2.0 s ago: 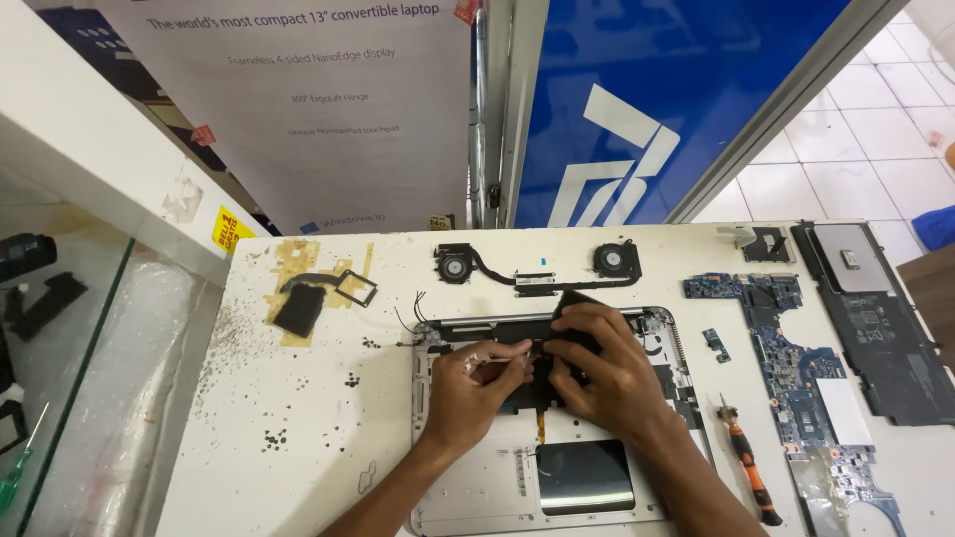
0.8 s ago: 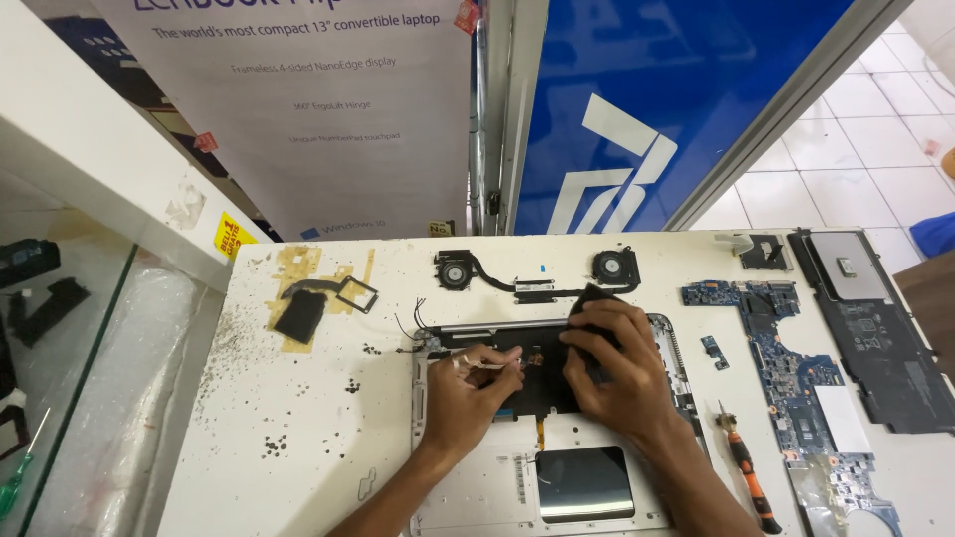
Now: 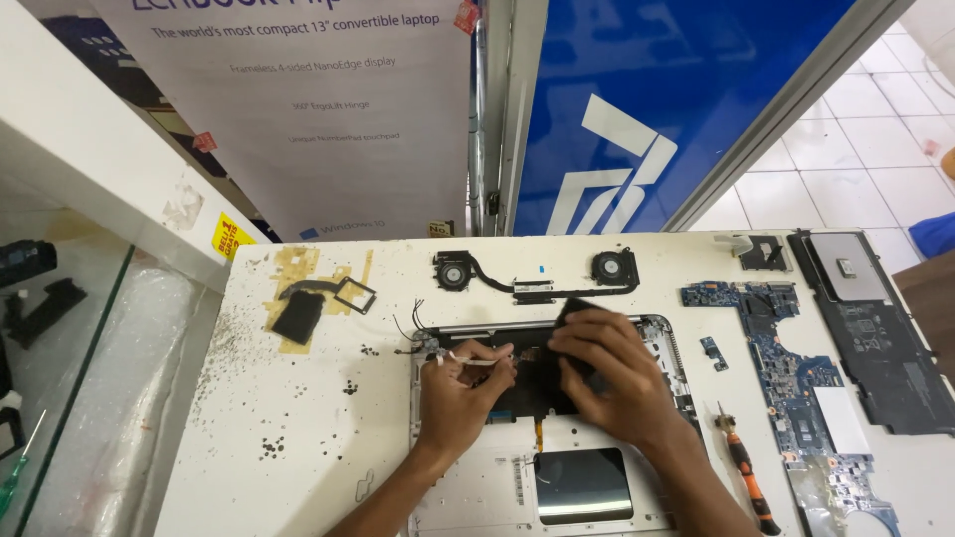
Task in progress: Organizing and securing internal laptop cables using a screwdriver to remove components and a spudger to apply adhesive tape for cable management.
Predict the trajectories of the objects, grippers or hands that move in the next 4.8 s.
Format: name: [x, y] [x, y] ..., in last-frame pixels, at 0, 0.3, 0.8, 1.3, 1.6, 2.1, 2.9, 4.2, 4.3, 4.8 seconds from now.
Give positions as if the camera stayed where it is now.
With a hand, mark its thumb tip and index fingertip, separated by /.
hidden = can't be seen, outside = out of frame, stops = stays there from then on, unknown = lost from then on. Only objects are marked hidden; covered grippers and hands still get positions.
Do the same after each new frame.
silver metal tweezers: [475, 361] [481, 365] [484, 369] [480, 369] [481, 369] [489, 371] [496, 366] stops
black plastic insulating sheet: [563, 351] [560, 347] [562, 349] [549, 354] [552, 346] [548, 346] [561, 345] [560, 351] [551, 371] [566, 343]
left hand: [511, 364]/[511, 363] [516, 367]/[515, 371] [519, 369]/[518, 375] [522, 369]/[515, 377] [521, 371]/[518, 377] [526, 374]/[523, 377] [531, 376]/[515, 345] [527, 384]/[516, 360] [531, 386]/[518, 364] [526, 380]/[517, 371]
right hand: [557, 362]/[551, 345] [550, 357]/[542, 338] [555, 360]/[549, 342] [534, 382]/[533, 365] [543, 370]/[540, 354] [536, 374]/[535, 358] [556, 369]/[553, 365] [551, 379]/[547, 374] [541, 395]/[532, 390] [550, 366]/[556, 355]

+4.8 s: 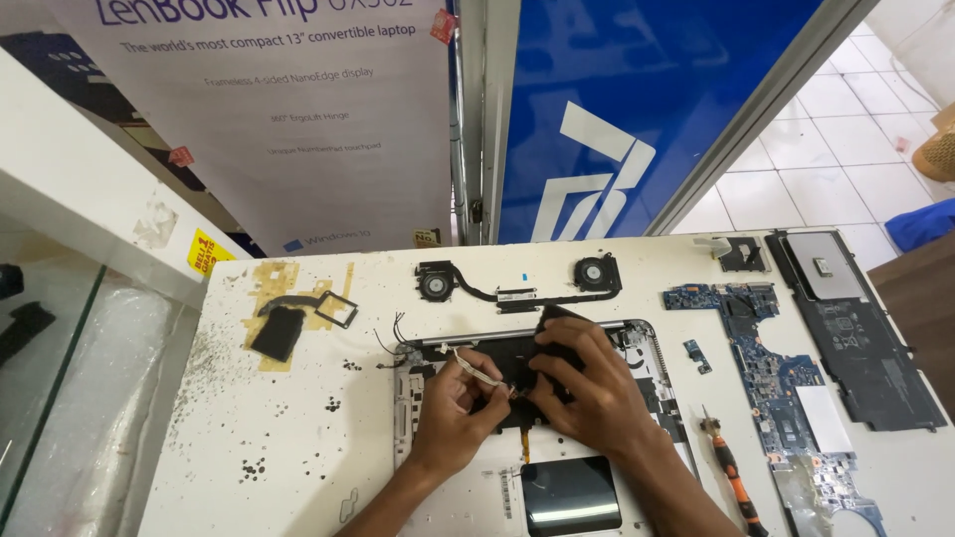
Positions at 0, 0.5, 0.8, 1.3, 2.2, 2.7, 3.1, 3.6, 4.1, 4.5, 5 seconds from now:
silver metal tweezers: [479, 374] [480, 375] [478, 374] [478, 375] [465, 374] [454, 374] [460, 378] [453, 371] [457, 373] stops
black plastic insulating sheet: [546, 354] [531, 381] [533, 372] [532, 366] [535, 362] [519, 371] [529, 360] [531, 360] [527, 362] [540, 355] [534, 363]
left hand: [508, 391]/[499, 383] [511, 394]/[499, 385] [508, 394]/[496, 382] [507, 395]/[494, 385] [490, 383]/[480, 380] [487, 381]/[479, 374] [503, 378]/[497, 373] [492, 371]/[496, 358] [496, 379]/[499, 368] stops
right hand: [531, 377]/[536, 366] [525, 402]/[521, 399] [528, 398]/[525, 394] [518, 396]/[519, 387] [532, 377]/[524, 372] [500, 396]/[496, 377] [516, 383]/[512, 368] [517, 384]/[514, 371] [515, 387]/[510, 375] [531, 376]/[529, 372] [528, 383]/[523, 378]

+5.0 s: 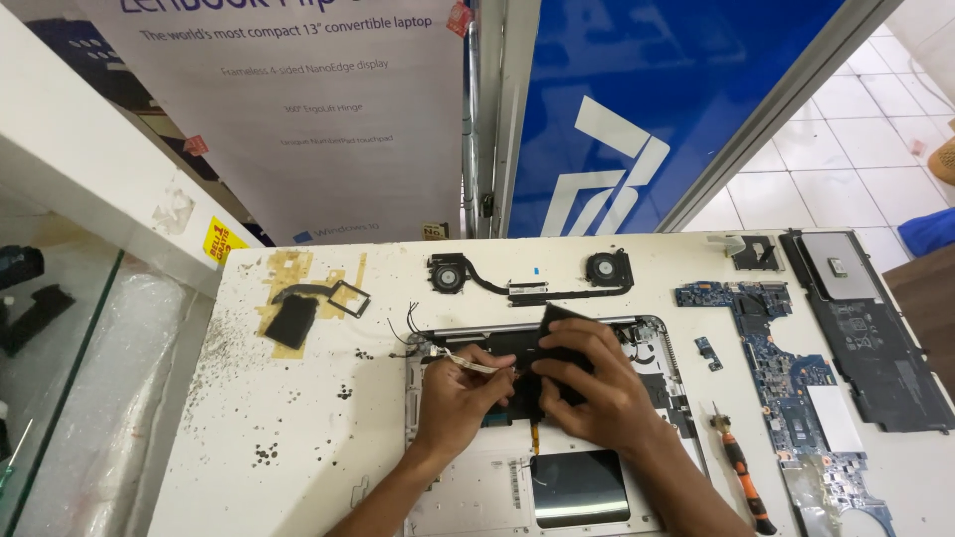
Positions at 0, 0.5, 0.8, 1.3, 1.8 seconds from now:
left hand: [514, 375]/[517, 366] [521, 374]/[523, 372] [523, 376]/[515, 370] [523, 375]/[507, 361] [513, 370]/[494, 365]

